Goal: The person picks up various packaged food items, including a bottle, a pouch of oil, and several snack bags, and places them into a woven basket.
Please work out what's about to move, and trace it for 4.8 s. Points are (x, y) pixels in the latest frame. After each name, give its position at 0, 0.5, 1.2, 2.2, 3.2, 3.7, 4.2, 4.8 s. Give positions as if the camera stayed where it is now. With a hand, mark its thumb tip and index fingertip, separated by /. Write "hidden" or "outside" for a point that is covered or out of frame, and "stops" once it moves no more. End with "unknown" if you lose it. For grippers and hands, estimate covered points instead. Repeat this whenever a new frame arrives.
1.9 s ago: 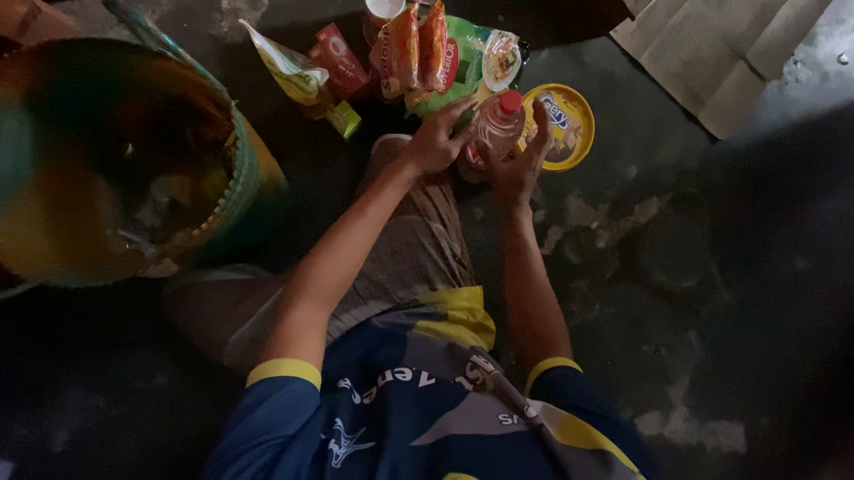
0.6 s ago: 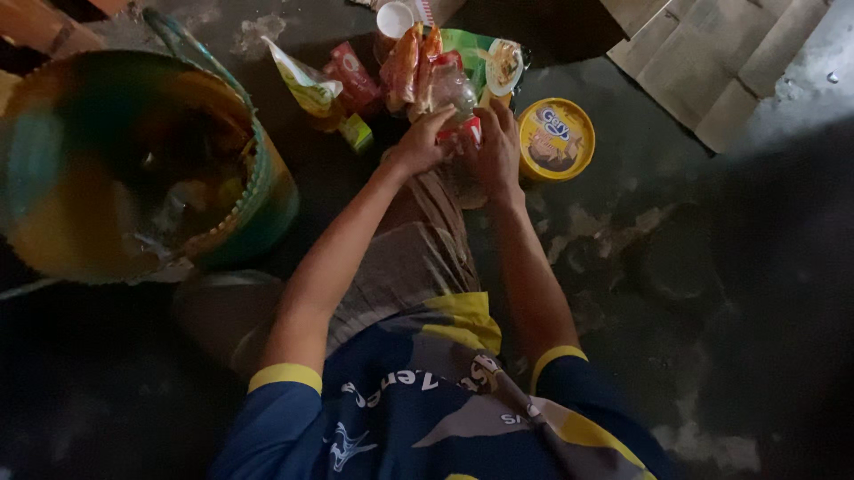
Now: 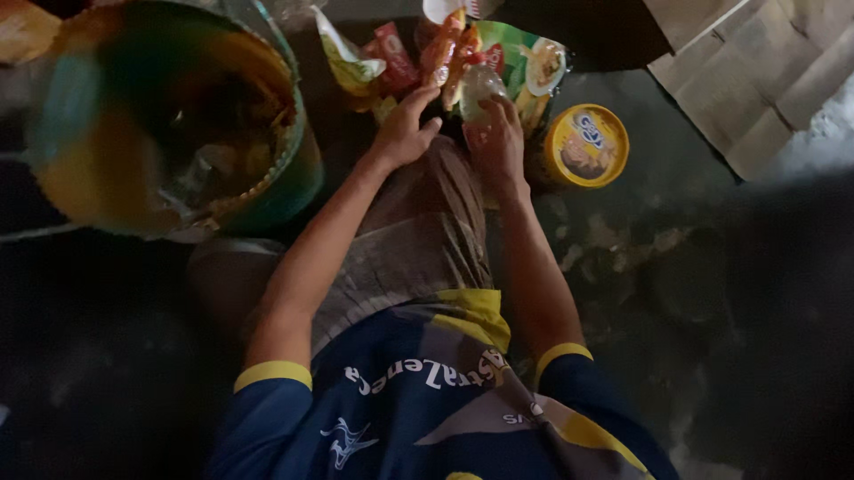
clear water bottle with red label: (482, 101) (449, 99) stops
green and yellow woven basket: (173, 120) (173, 120) (190, 129) (192, 92) (189, 97) (188, 96) (190, 115) (165, 137)
yellow cooking oil pouch: hidden hidden (171, 169) (185, 152) (166, 155) (141, 144) (101, 139) (88, 145)
left hand: (438, 119)/(436, 86) (215, 98)/(208, 77) (201, 174)/(205, 191) (201, 166)/(198, 163) (202, 159)/(184, 151) (191, 155)/(166, 142) (171, 136)/(133, 123) (130, 129)/(126, 109)
right hand: (471, 125)/(482, 103) (294, 102)/(284, 88) (174, 122)/(163, 105) (202, 133)/(185, 111) (206, 141)/(196, 124) (173, 119)/(170, 109) (128, 93)/(126, 79) (64, 135)/(80, 130)

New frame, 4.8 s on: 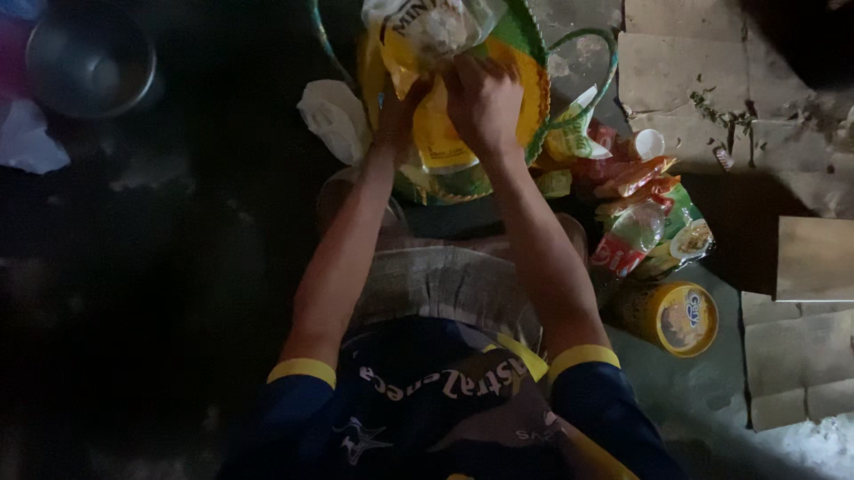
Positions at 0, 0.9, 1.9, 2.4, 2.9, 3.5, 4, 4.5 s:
yellow cooking oil pouch: (438, 77) (473, 103) (654, 204) (663, 268) (642, 300) (604, 324) (607, 335) (624, 338)
left hand: (424, 81)/(419, 67) (462, 99)/(467, 80) (631, 196)/(636, 188) (641, 261)/(640, 250) (620, 296)/(624, 285) (578, 318)/(593, 301) (581, 327)/(594, 320) (582, 332)/(610, 320)
right hand: (448, 65)/(454, 69) (502, 65)/(546, 13) (697, 199)/(728, 181) (700, 268)/(728, 261) (650, 300)/(690, 300) (610, 318)/(638, 328) (617, 336)/(640, 340) (652, 363)/(660, 372)

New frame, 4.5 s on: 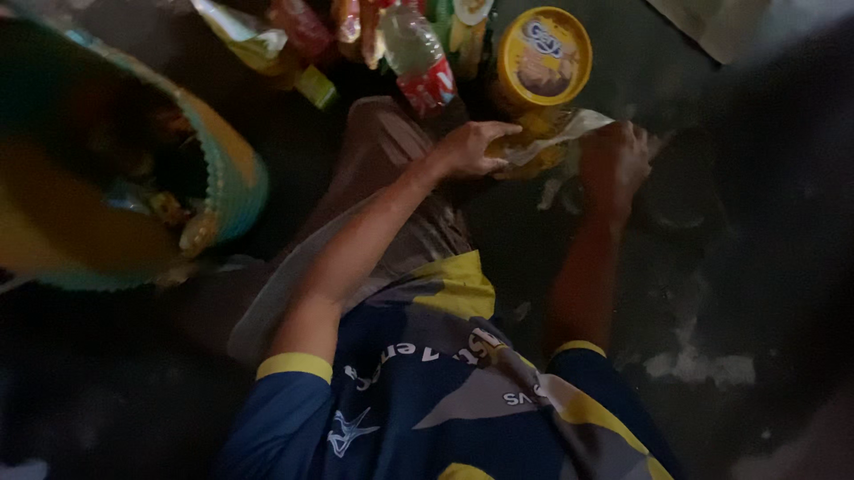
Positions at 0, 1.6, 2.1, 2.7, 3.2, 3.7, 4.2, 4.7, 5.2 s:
yellow cooking oil pouch: (540, 140) (472, 124) stops
small whitish plastic packet: hidden hidden hidden (40, 140) outside outside (190, 18) outside (448, 25)
left hand: (505, 165)/(521, 126) (93, 123)/(53, 107) (126, 131)/(101, 114) (36, 112)/(74, 105) (58, 157)/outside (161, 123)/(16, 45) (289, 59)/outside (427, 44)/outside (442, 60)/(429, 15)
right hand: (587, 136)/(603, 135) (63, 102)/(40, 94) (139, 95)/(108, 72) (48, 83)/(36, 54) outside/(26, 81) (31, 59)/outside outside outside outside

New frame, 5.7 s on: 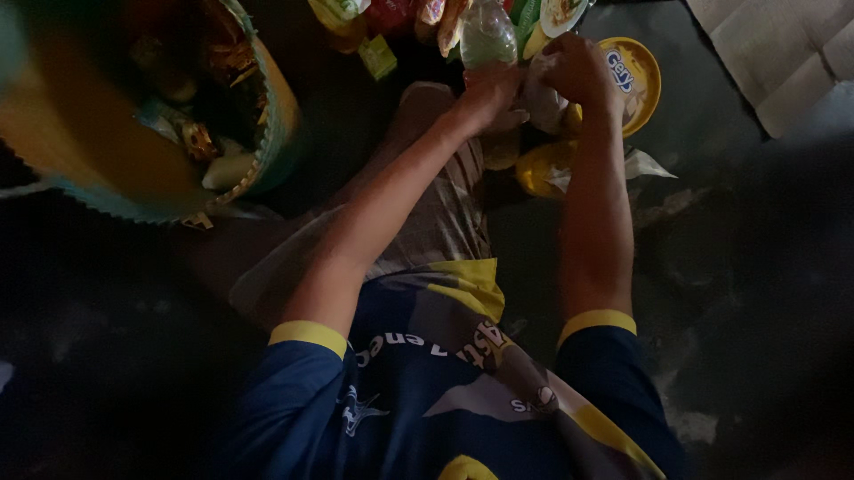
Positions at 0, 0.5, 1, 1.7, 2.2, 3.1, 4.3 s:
green and yellow woven basket: (140, 100) (140, 100) (140, 100) (175, 112) (194, 115) (238, 142) (218, 111)
small whitish plastic packet: (544, 96) (549, 110) (553, 111) stops
left hand: (524, 112)/(522, 75) (509, 87)/(519, 52) (457, 103)/(445, 45) (209, 115)/(190, 95) (228, 91)/(244, 104) (257, 87)/(259, 95) (239, 99)/(218, 56)
right hand: (546, 71)/(552, 48) (530, 70)/(540, 45) (444, 31)/(447, 24) (236, 147)/(226, 135) (267, 162)/(263, 147) (265, 118)/(243, 101) (281, 60)/(266, 20)

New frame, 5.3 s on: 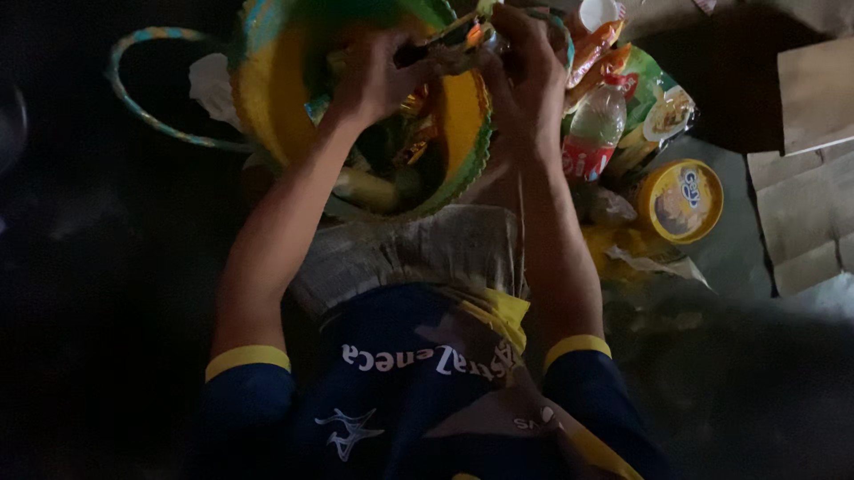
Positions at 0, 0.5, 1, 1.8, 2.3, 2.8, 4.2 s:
dark and gold snack packets: (460, 37) (565, 39) (697, 70) (634, 159) (615, 174) (613, 170) (621, 163)
left hand: (438, 65)/(435, 38) (509, 43)/(516, 10) (631, 61)/(639, 38) (581, 154)/(611, 130) (579, 175)/(588, 167) (572, 180)/(579, 173) (459, 74)/(466, 57)
right hand: (487, 51)/(500, 12) (574, 66)/(597, 29) (704, 85)/(732, 53) (653, 152)/(662, 148) (630, 172)/(633, 161) (620, 173)/(627, 172) (540, 58)/(537, 50)

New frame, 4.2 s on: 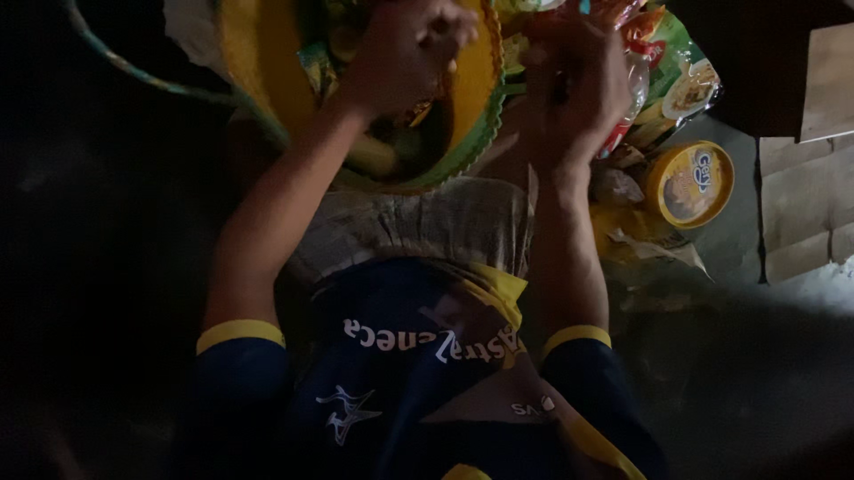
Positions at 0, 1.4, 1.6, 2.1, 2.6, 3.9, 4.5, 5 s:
pink plastic packet: hidden hidden hidden hidden hidden (414, 15) outside outside
left hand: (462, 46)/(470, 27) (379, 68)/(385, 49) (385, 73)/(385, 59) (387, 70)/(380, 58) (393, 49)/(385, 23) outside (428, 22)/outside (470, 6)/outside
right hand: (550, 38)/(548, 28) (412, 15)/(410, 4) (416, 18)/(414, 7) (416, 17)/(415, 4) (413, 19)/(414, 6) (424, 16)/outside outside outside

